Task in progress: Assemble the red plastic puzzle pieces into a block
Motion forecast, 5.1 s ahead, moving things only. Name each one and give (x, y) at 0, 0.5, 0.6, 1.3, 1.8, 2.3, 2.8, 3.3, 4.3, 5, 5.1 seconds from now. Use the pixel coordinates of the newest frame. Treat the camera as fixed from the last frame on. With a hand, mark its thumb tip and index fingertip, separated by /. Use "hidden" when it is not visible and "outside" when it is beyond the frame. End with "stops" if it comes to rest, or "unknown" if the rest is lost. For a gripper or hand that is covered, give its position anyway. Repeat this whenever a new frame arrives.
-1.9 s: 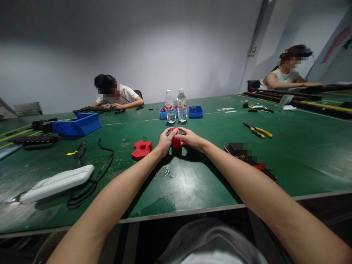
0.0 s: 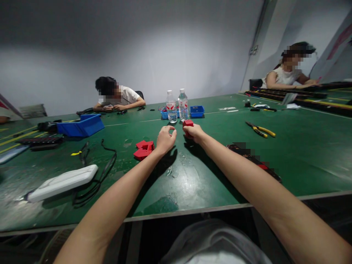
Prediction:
assembled red plastic block: (188, 128) (215, 112) (218, 113) (236, 125) stops
large notched red plastic piece: (147, 152) hidden hidden hidden hidden (146, 155) (165, 139) (179, 135) stops
left hand: (176, 132)/(176, 131) (165, 141)/(159, 139) (165, 142)/(159, 141) (160, 143)/(160, 143) (162, 144)/(157, 142) (157, 149)/(150, 145) (172, 136)/(167, 128) (180, 142)/(181, 131) (178, 133)/(177, 135) stops
right hand: (183, 130)/(185, 128) (209, 114)/(211, 112) unknown

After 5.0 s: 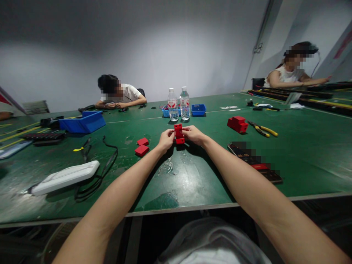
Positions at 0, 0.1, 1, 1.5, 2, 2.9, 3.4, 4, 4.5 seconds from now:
right hand: (178, 134)/(175, 132) (179, 134)/(176, 133) (178, 133)/(176, 132) (180, 135)/(176, 133) (178, 134)/(175, 133) (177, 135)/(176, 133) (182, 127)/(179, 129) (181, 129)/(180, 128) (178, 133)/(179, 129)

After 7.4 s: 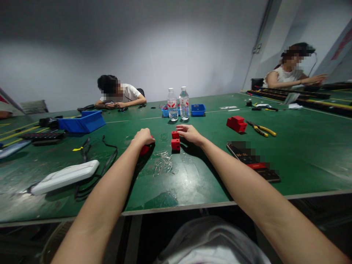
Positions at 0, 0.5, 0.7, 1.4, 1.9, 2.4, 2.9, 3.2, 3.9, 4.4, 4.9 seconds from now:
small flat red plastic piece: (146, 142) (173, 124) (178, 127) (186, 126) (187, 132) (190, 128) (187, 127) (185, 130) (186, 128) (189, 128) (189, 125)
left hand: (155, 142)/(152, 137) (173, 120)/(174, 123) (176, 122)/(176, 124) (178, 136)/(177, 136) stops
right hand: (176, 134)/(175, 128) (173, 126)/(172, 126) (173, 128)/(175, 127) (184, 122)/(184, 124) (184, 125)/(184, 127) (188, 122)/(187, 126) (189, 123)/(187, 124) (187, 127)/(187, 124) (184, 129)/(185, 124) (190, 131)/(188, 124) (192, 119)/(190, 119)

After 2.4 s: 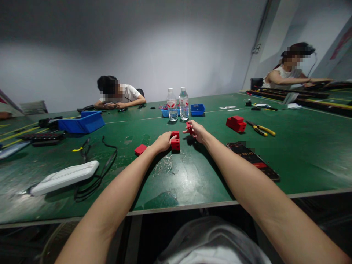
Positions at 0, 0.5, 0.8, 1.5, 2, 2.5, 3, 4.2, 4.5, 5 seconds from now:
small flat red plastic piece: (190, 128) (187, 127) (185, 130) (186, 128) (189, 128) (189, 125) (188, 125) (183, 129) (182, 129) (180, 130)
left hand: (177, 136)/(176, 137) (177, 136)/(176, 137) (177, 136)/(176, 138) (176, 136)/(176, 138) (177, 136)/(176, 138) (177, 136)/(176, 138) (176, 136)/(175, 138) (176, 132)/(171, 128) stops
right hand: (188, 122)/(187, 126) (189, 123)/(187, 124) (187, 127)/(186, 124) (184, 129)/(185, 124) (190, 131)/(188, 124) (192, 119)/(190, 119) (180, 129)/(186, 122) (178, 120)/(182, 129) (177, 123)/(180, 128) (177, 127)/(178, 129)

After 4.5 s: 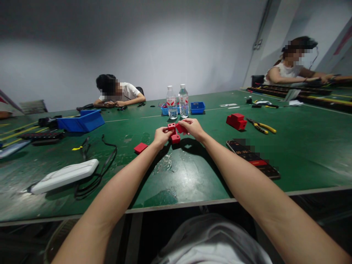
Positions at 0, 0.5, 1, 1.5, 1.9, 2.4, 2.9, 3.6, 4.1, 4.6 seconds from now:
small flat red plastic piece: (181, 128) (179, 128) (180, 123) (176, 123) (175, 126) (174, 126) (174, 126) (177, 130) stops
left hand: (176, 130)/(172, 128) (174, 129)/(169, 127) (172, 127)/(172, 130) (172, 122)/(176, 128) (172, 122)/(177, 128) (174, 124)/(177, 128) (174, 124)/(177, 126) (172, 122)/(177, 124) stops
right hand: (177, 121)/(179, 126) (177, 125)/(177, 127) (176, 126)/(180, 118) (175, 124)/(175, 117) (173, 126)/(171, 117) (172, 129)/(170, 120) (173, 130)/(170, 121) (176, 130)/(174, 125) (174, 131)/(176, 137) (176, 130)/(176, 137)

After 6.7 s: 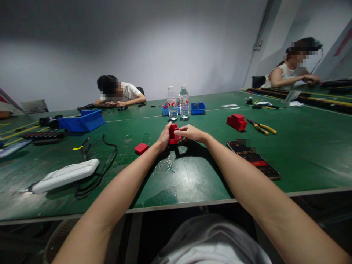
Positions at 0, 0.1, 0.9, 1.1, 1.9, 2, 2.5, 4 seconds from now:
small flat red plastic piece: (141, 148) (141, 148) (141, 148) (141, 148) (141, 148) (141, 148) (161, 135) (185, 128)
left hand: (171, 121)/(177, 130) (170, 121)/(176, 129) (177, 125)/(178, 130) (180, 127)/(178, 129) (161, 133)/(152, 134) (151, 137)/(144, 136) (164, 139)/(161, 135) (174, 134)/(175, 132)
right hand: (173, 132)/(176, 138) (173, 131)/(178, 138) (173, 134)/(177, 137) (173, 135)/(176, 137) (171, 136)/(172, 127) (172, 134)/(173, 128) (171, 135)/(173, 130) (185, 123)/(184, 126)

